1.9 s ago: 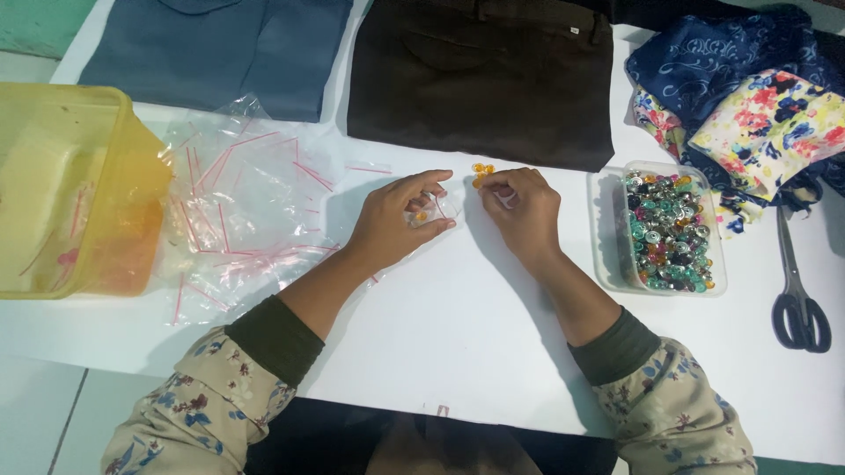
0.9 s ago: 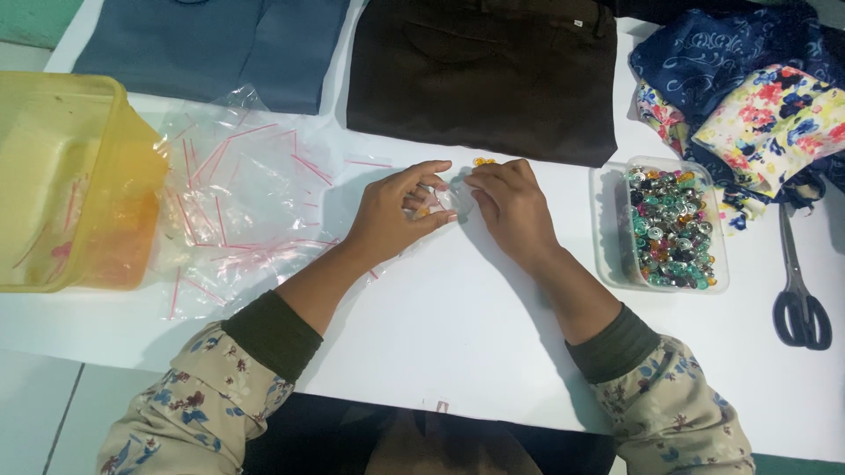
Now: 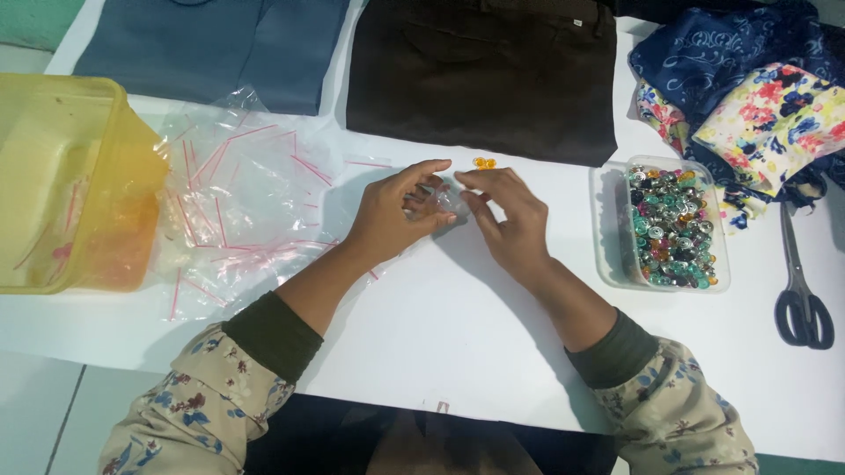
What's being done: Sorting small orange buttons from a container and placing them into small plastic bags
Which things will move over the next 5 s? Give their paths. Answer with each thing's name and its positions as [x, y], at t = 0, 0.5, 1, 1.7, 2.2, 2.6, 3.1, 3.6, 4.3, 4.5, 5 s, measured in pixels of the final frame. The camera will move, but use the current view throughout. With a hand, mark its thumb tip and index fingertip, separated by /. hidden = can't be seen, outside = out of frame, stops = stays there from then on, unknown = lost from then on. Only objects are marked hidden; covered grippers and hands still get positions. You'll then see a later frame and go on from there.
orange button: hidden [483, 172] [457, 190] hidden hidden hidden hidden hidden hidden hidden hidden
orange button: [479, 162] [479, 162] [479, 162] [479, 162] [479, 162] [479, 162] [479, 162] [479, 163] [458, 171] hidden hidden
right hand: [465, 193]/[455, 175] [494, 181]/[486, 169] [461, 193]/[458, 177] [480, 185]/[471, 167] [486, 184]/[476, 172] [488, 187]/[481, 168] [460, 198]/[459, 174] [478, 171]/[472, 153] [459, 182]/[455, 160] [449, 194]/[446, 167] [485, 176]/[479, 163]

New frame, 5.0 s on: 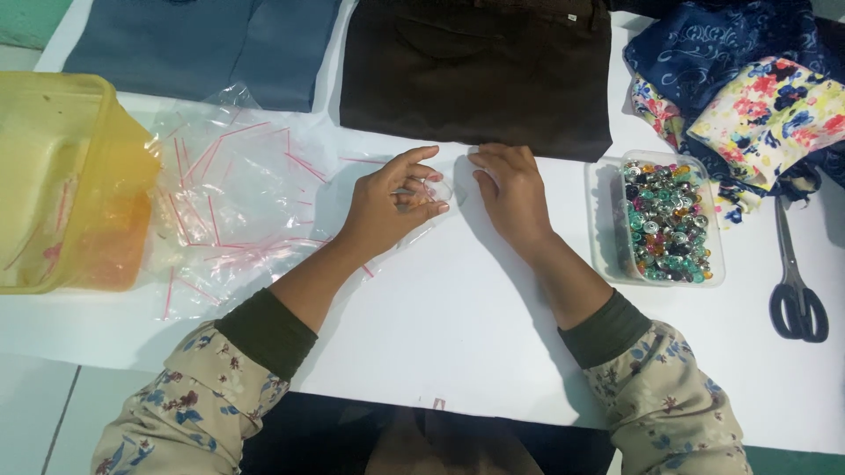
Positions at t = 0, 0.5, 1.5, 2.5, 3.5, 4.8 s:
small clear zip bag with orange buttons: [424, 195] [434, 191] [433, 198] outside [45, 166] hidden
left hand: [440, 209]/[435, 152] [445, 207]/[437, 151] [429, 184]/[430, 166] outside [8, 167]/[16, 140] [667, 220]/[682, 203]
right hand: [481, 171]/[475, 158] [464, 172]/[460, 156] [438, 182]/[442, 170] outside [60, 137]/[36, 129] [708, 215]/[702, 197]

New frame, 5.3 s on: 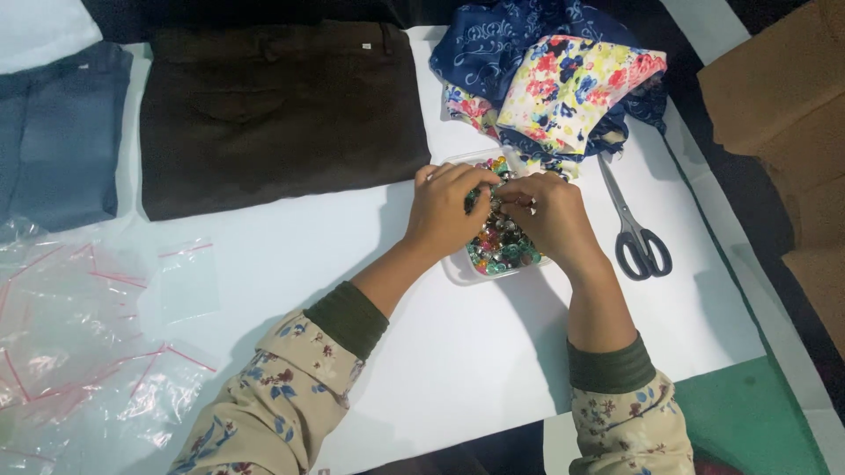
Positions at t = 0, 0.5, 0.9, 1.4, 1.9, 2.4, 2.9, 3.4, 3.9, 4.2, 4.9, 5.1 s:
orange button: hidden hidden hidden hidden hidden hidden hidden hidden [370, 186] [313, 215] stops
left hand: [484, 192]/[497, 181] [469, 182]/[483, 164] [460, 174]/[472, 164] [475, 170]/[477, 175] [475, 172]/[478, 174] [481, 177]/[486, 167] [489, 172]/[494, 168] [487, 173]/[488, 170] [367, 194]/[359, 191] [306, 225]/[299, 221] [307, 222]/[302, 203] [369, 230]/[373, 209]
right hand: [507, 210]/[497, 192] [526, 180]/[518, 161] [501, 168]/[488, 154] [499, 167]/[492, 151] [494, 174]/[488, 154] [503, 167]/[502, 140] [518, 159]/[519, 130] [514, 163]/[515, 135] [460, 184]/[453, 161] [341, 230]/[327, 214] [337, 224]/[322, 204] [422, 216]/[408, 195]

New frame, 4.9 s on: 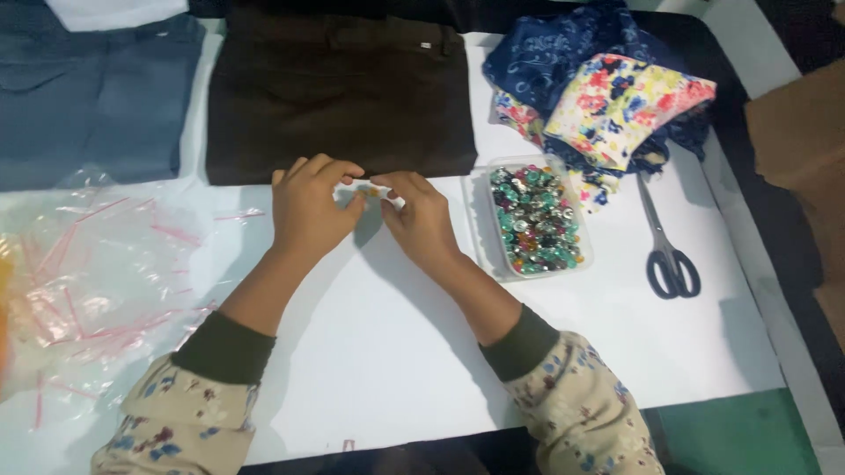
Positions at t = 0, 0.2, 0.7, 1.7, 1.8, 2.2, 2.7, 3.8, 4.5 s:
left hand: [358, 198]/[357, 179] [419, 211]/[428, 191] [516, 231]/[521, 222] [520, 240]/[523, 231] [521, 238]/[522, 230] [524, 236]/[520, 231] [522, 227]/[514, 228] [531, 244]/[523, 236] [385, 230]/[373, 225]
right hand: [386, 204]/[375, 182] [473, 203]/[464, 181] [547, 238]/[534, 223] [540, 248]/[537, 230] [538, 250]/[533, 231] [535, 249]/[533, 232] [532, 240]/[531, 221] [542, 235]/[542, 218] [435, 239]/[434, 226]

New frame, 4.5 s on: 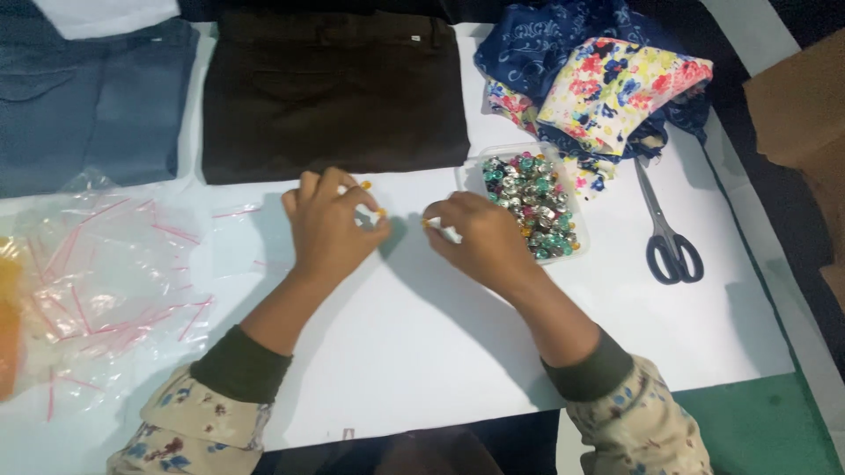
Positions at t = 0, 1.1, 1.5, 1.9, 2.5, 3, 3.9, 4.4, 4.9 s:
orange button: [382, 212] [353, 198] stops
orange button: [425, 223] [366, 193] stops
left hand: [379, 221]/[367, 217] [348, 205]/[344, 205] [379, 215]/[383, 200] [488, 245]/[493, 234] [515, 235]/[513, 229] [518, 236]/[516, 225] [506, 222]/[511, 218] [509, 233]/[506, 222] [514, 230]/[510, 223]
right hand: [428, 229]/[426, 216] [377, 202]/[372, 195] [409, 203]/[399, 196] [544, 211]/[543, 199] [533, 243]/[534, 228] [534, 246]/[534, 231] [540, 235]/[531, 219] [530, 240]/[526, 220] [525, 239]/[521, 219]

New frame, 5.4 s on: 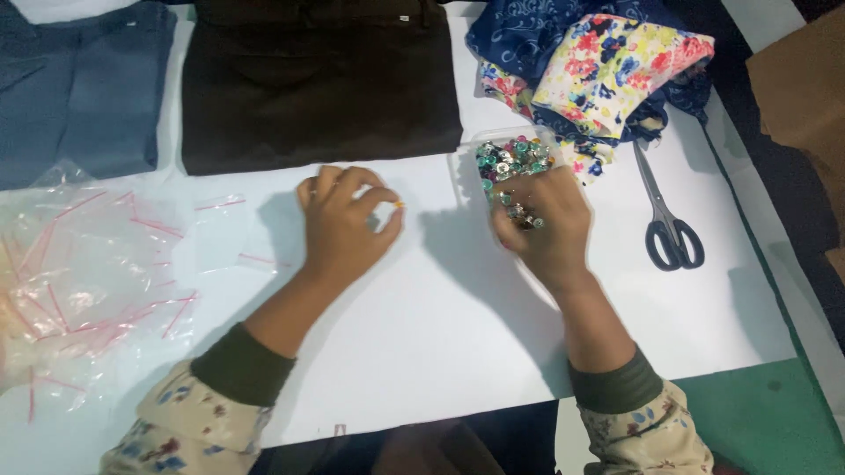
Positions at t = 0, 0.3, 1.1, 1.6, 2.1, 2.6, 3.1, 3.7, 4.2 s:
empty clear zip bag: [271, 235] [240, 236] [142, 239] [196, 241] stops
orange button: [399, 205] [343, 211] [348, 200] stops
left hand: [395, 212]/[391, 205] [335, 214]/[333, 212] [220, 216]/[225, 195] [342, 210]/[337, 207] [350, 211]/[343, 203] [423, 229]/[422, 225] [503, 223]/[507, 226] [505, 227]/[504, 221] [503, 232]/[505, 225]
right hand: [491, 199]/[503, 201] [375, 217]/[376, 208] [367, 203]/[366, 199] [373, 199]/[365, 189] [369, 204]/[360, 192] [469, 187]/[460, 176] [526, 232]/[526, 220] [534, 231]/[529, 219] [527, 233]/[524, 220]

